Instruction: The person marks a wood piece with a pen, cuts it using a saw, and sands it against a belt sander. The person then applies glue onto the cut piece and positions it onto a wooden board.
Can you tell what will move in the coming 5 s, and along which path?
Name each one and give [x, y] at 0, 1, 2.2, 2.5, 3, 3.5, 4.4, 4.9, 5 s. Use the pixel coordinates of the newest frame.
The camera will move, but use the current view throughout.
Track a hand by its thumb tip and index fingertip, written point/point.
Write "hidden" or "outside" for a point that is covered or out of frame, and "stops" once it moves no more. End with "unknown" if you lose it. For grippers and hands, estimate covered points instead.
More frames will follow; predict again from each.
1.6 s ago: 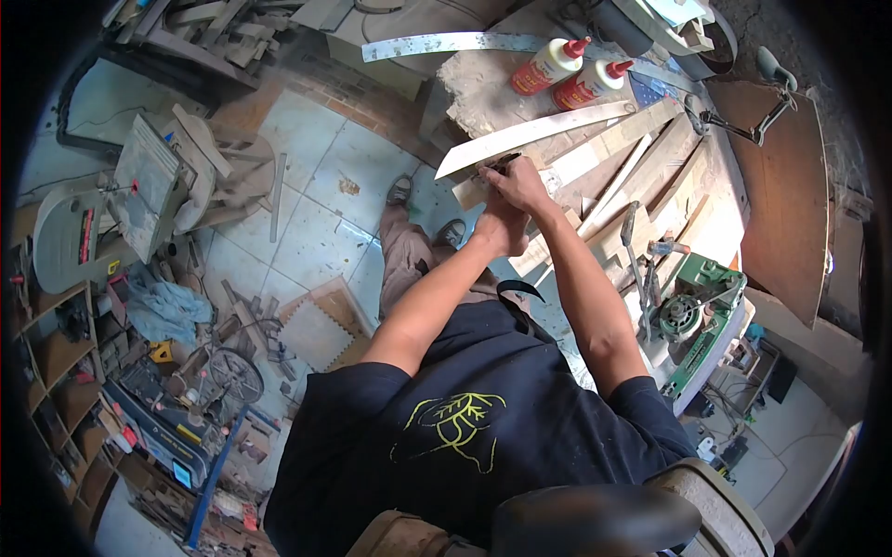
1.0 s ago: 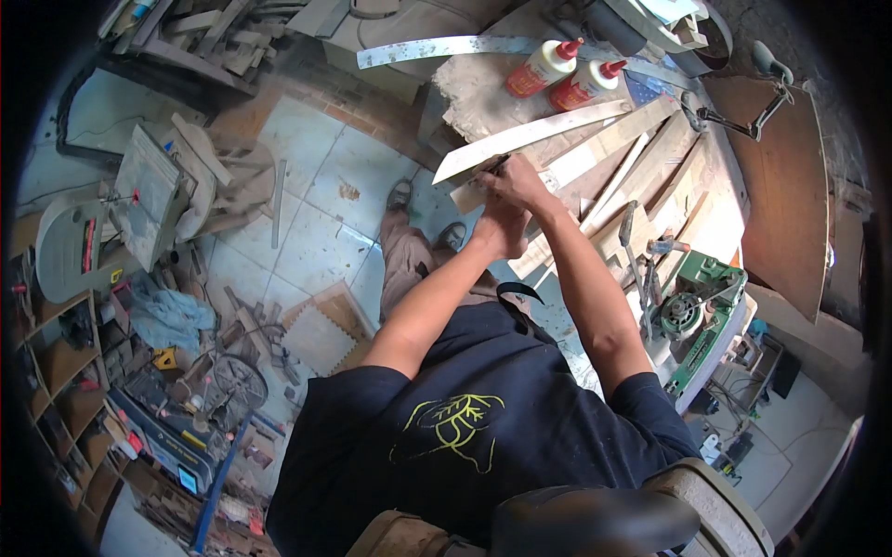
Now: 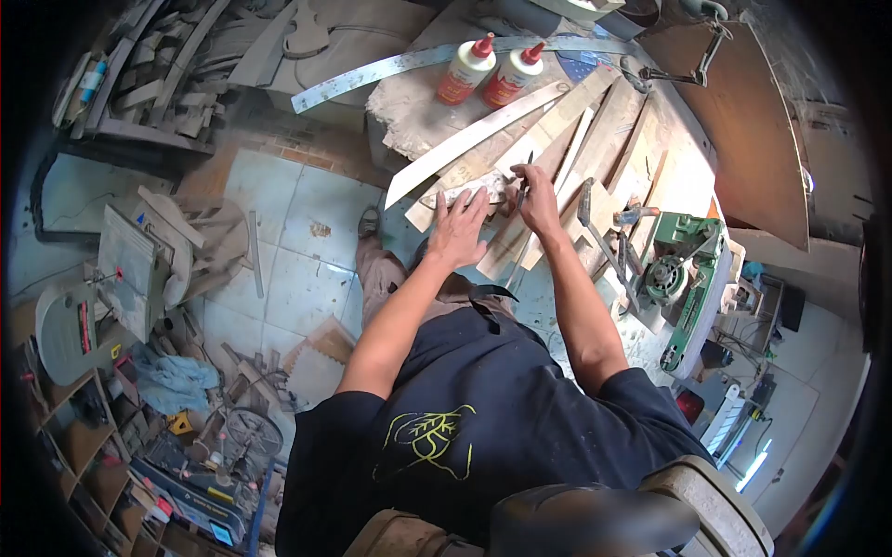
black pen: [525, 178] [512, 190] [451, 181] [449, 181] [504, 149] [535, 153] [540, 206] [536, 224] [535, 226]
pale tapered headstock template: [474, 191] [473, 189] hidden hidden [473, 191] [480, 187] [498, 189] stops
left hand: [482, 243]/[484, 197] [478, 243]/[486, 198] [475, 250]/[479, 208] [475, 248]/[478, 208] [479, 242]/[484, 199] [480, 240]/[487, 199] [476, 217]/[490, 204] [483, 209]/[481, 206] [477, 204]/[481, 202]
right hand: [510, 187]/[515, 169] [497, 204]/[509, 176] [436, 189]/[439, 187] [437, 190]/[438, 187] [492, 163]/[495, 164] [525, 157]/[525, 159] [534, 195]/[532, 196] [530, 214]/[528, 214] [529, 215]/[527, 215]

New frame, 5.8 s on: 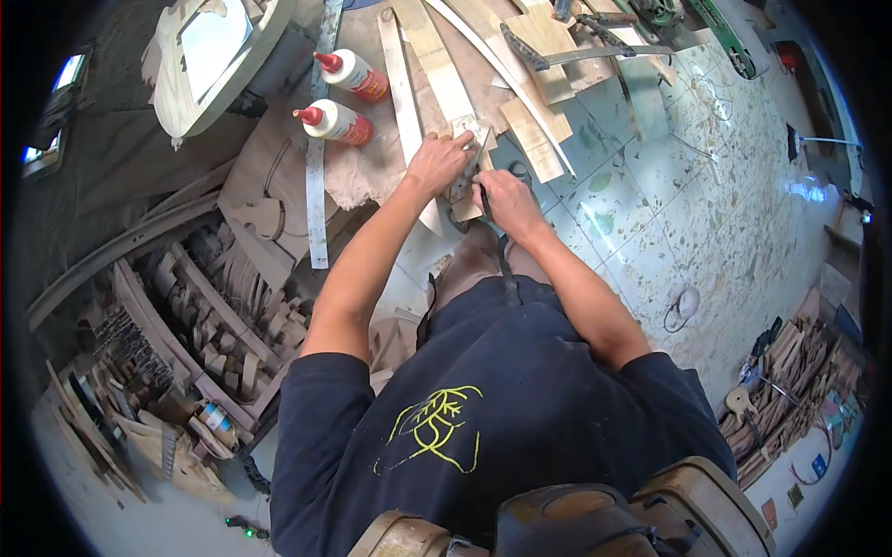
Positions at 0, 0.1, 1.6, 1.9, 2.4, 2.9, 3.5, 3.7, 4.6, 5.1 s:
black pen: [485, 203] [479, 213] [477, 218] [497, 178] [471, 218] [538, 208] [558, 205] [572, 195] [548, 198] [561, 177]
pale tapered headstock template: [468, 150] [468, 154] [468, 154] [469, 151] [466, 149] [470, 139] [464, 144] [396, 168] [363, 191] [363, 191]
long thin wood strip: [509, 77] [509, 77] [509, 77] [509, 77] [509, 77] [509, 77] [509, 77] [509, 77] [509, 77] [487, 65]
left hand: [463, 159]/[469, 156] [461, 162]/[471, 154] [459, 164]/[471, 153] [459, 165]/[471, 154] [459, 160]/[472, 152] [462, 162]/[470, 154] [458, 174]/[458, 148] [399, 193]/[376, 166] [419, 266]/[408, 263] [409, 276]/[407, 276]
right hand: [480, 189]/[485, 188] [475, 201]/[479, 201] [468, 213]/[471, 209] [482, 179]/[484, 177] [458, 216]/[460, 210] [519, 195]/[514, 193] [540, 195]/[536, 197] [554, 186]/[548, 187] [532, 200]/[528, 195] [548, 168]/[551, 153]

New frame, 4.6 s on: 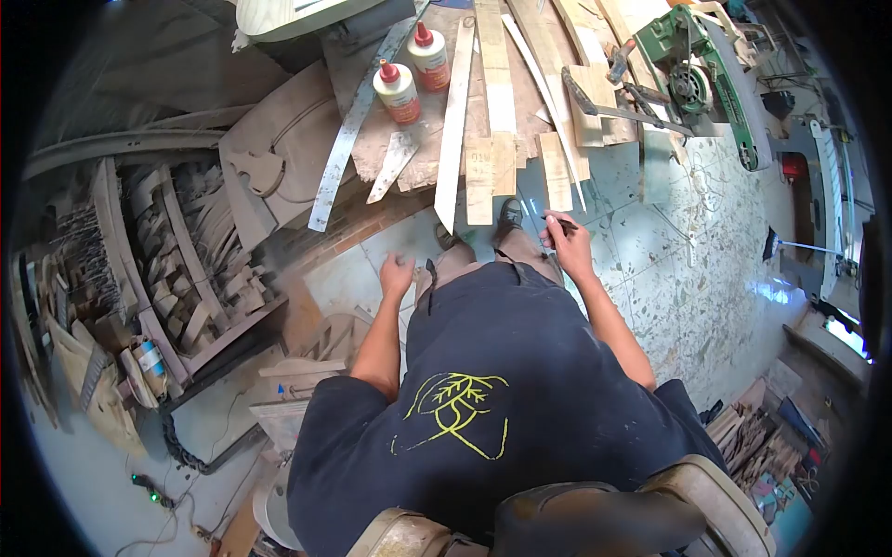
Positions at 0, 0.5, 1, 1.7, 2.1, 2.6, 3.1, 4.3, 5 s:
black pen: [562, 223] [581, 206] [575, 176] [566, 243] [569, 238] [551, 159] [523, 109] [530, 111] [530, 111]
long thin wood strip: [549, 103] [548, 96] [547, 90] [452, 117] [426, 146] [373, 246] [461, 237] [467, 305] [463, 287]
left hand: [412, 259]/[401, 255] [399, 267]/[395, 267] [439, 249]/[435, 254] [378, 80]/[414, 58] [359, 131]/[386, 100] [368, 241]/[365, 218] [465, 242]/[460, 240] [463, 233]/[461, 230] [462, 223]/[460, 217]
right hand: [550, 219]/[544, 216] [574, 194]/[580, 183] [572, 171]/[574, 164] [556, 248]/[558, 237] [555, 236]/[556, 225] [557, 169]/[545, 155] [533, 116]/[519, 100] [489, 206]/[485, 211] [487, 206]/[485, 213]

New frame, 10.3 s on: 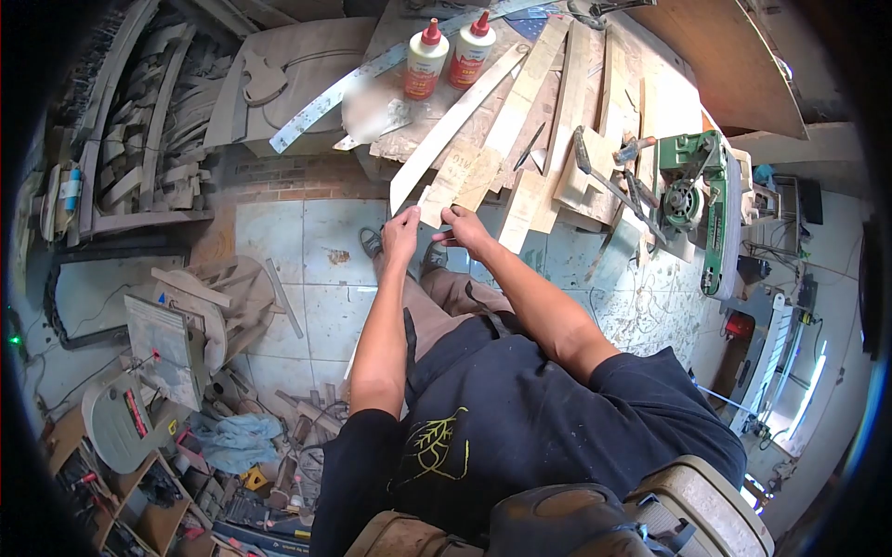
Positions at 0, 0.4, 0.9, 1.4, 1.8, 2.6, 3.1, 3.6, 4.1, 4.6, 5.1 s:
long thin wood strip: [383, 276] [381, 278] [379, 285] [378, 286] [376, 287] [421, 200] stops

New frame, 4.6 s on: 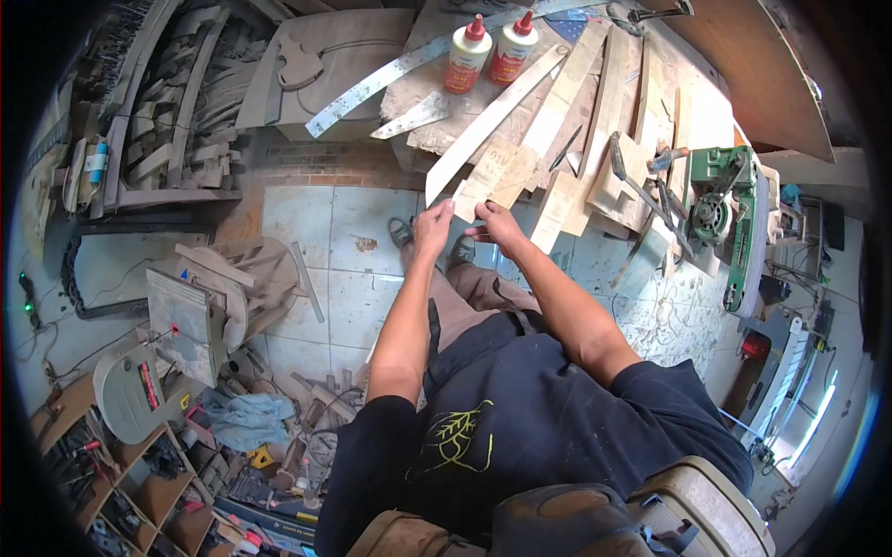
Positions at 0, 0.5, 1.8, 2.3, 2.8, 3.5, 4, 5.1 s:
long thin wood strip: [459, 192] [458, 192] [408, 257] [315, 234] [198, 322] [170, 257] stops
left hand: [453, 201]/[447, 200] [452, 201]/[447, 201] [440, 221]/[431, 214] [320, 232]/[312, 226] [167, 344]/[174, 344] [202, 396]/[206, 393] [196, 393]/[193, 401] [192, 385]/[191, 401]
right hand: [478, 204]/[473, 211] [477, 203]/[472, 211] [477, 208]/[473, 216] [358, 243]/[354, 237] [176, 351]/[160, 340] [186, 314]/[180, 316] [185, 314]/[176, 318] [185, 312]/[182, 308]

